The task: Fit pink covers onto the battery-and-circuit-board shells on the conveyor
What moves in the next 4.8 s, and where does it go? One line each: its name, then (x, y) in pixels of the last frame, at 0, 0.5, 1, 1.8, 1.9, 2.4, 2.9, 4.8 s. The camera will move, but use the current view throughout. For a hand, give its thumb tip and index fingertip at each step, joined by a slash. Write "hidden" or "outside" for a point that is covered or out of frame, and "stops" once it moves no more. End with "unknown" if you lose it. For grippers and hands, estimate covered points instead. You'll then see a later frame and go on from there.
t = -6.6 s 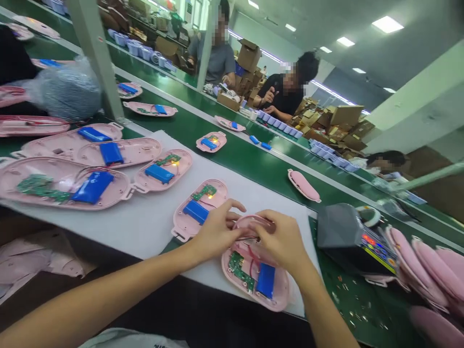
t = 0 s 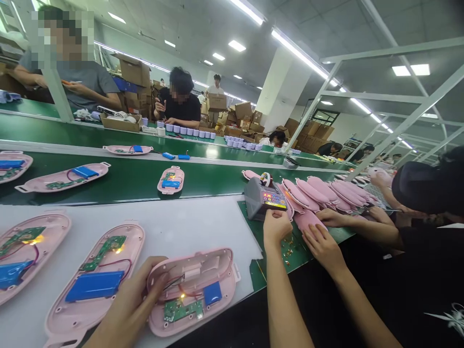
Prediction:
pink cover: (191, 270) (191, 270) (191, 269) (189, 272) (197, 266) (178, 267) (189, 263) (235, 184)
pink shell with battery and board: (192, 304) (192, 301) (192, 305) (187, 307) (192, 305) (178, 315) stops
pink shell with battery and board: (171, 180) (171, 180) (171, 180) (171, 180) (171, 180) (171, 180) (171, 180) (187, 254)
left hand: (172, 273)/(172, 269) (169, 274)/(170, 269) (170, 274)/(171, 269) (171, 271)/(173, 268) (170, 268)/(173, 271) (166, 272)/(174, 270) (160, 275)/(166, 275) (166, 243)/(170, 230)
right hand: (309, 239)/(302, 234) (304, 235)/(298, 231) (304, 236)/(298, 231) (281, 233)/(270, 232) (248, 238)/(244, 242) (173, 256)/(175, 263) (186, 248)/(199, 246) (291, 225)/(285, 203)

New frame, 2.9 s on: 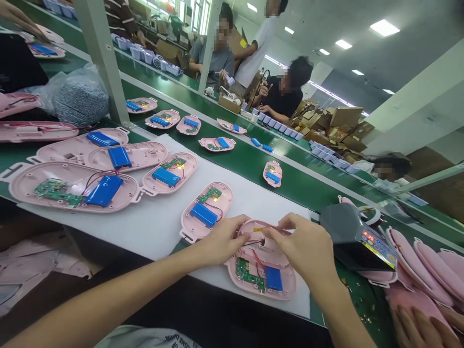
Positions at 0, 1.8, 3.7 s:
pink cover: (260, 240) (328, 198) (328, 198)
pink shell with battery and board: (273, 174) (259, 231) (269, 264)
left hand: (251, 235)/(252, 237) (257, 213)/(254, 204) (268, 249)/(262, 247)
right hand: (271, 227)/(282, 234) (397, 287)/(398, 256) unknown

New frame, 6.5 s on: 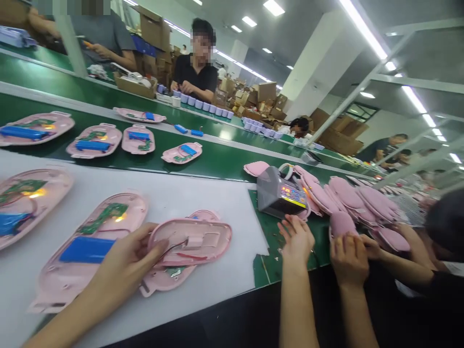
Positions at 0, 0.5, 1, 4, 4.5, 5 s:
pink cover: hidden (192, 243) (193, 244) (251, 171) stops
pink shell with battery and board: (182, 153) (182, 153) (182, 153) (183, 301) (174, 302) (180, 276)
right hand: (323, 232)/(322, 238) (179, 229)/(178, 238) (187, 231)/(184, 236) unknown

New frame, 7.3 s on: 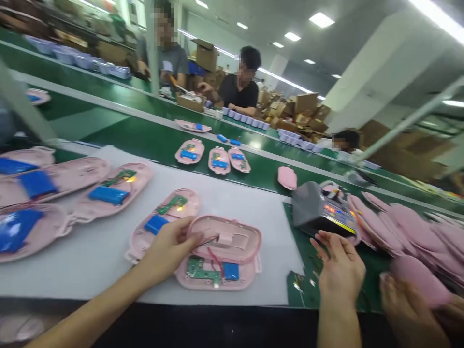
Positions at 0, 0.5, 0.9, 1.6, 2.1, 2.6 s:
pink cover: (225, 239) (202, 236) (211, 241) (210, 244) (214, 234) (213, 240)
left hand: (206, 234)/(203, 234) (199, 237)/(203, 238) (194, 239)/(199, 240) (194, 239)/(196, 239) (200, 234)/(196, 227) (200, 235)/(196, 232)

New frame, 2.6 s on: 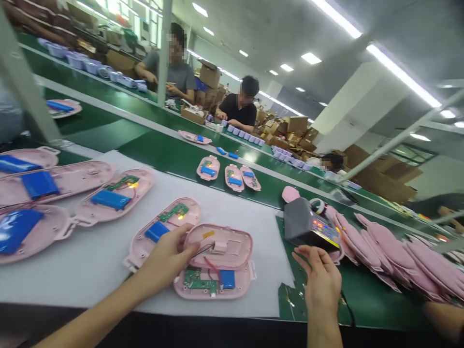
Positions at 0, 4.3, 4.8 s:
pink shell with battery and board: (250, 178) (250, 178) (241, 220)
pink shell with battery and board: (163, 230) (220, 216) (215, 219)
left hand: (208, 240)/(203, 237) (246, 257)/(240, 232) (281, 232)/(272, 222)

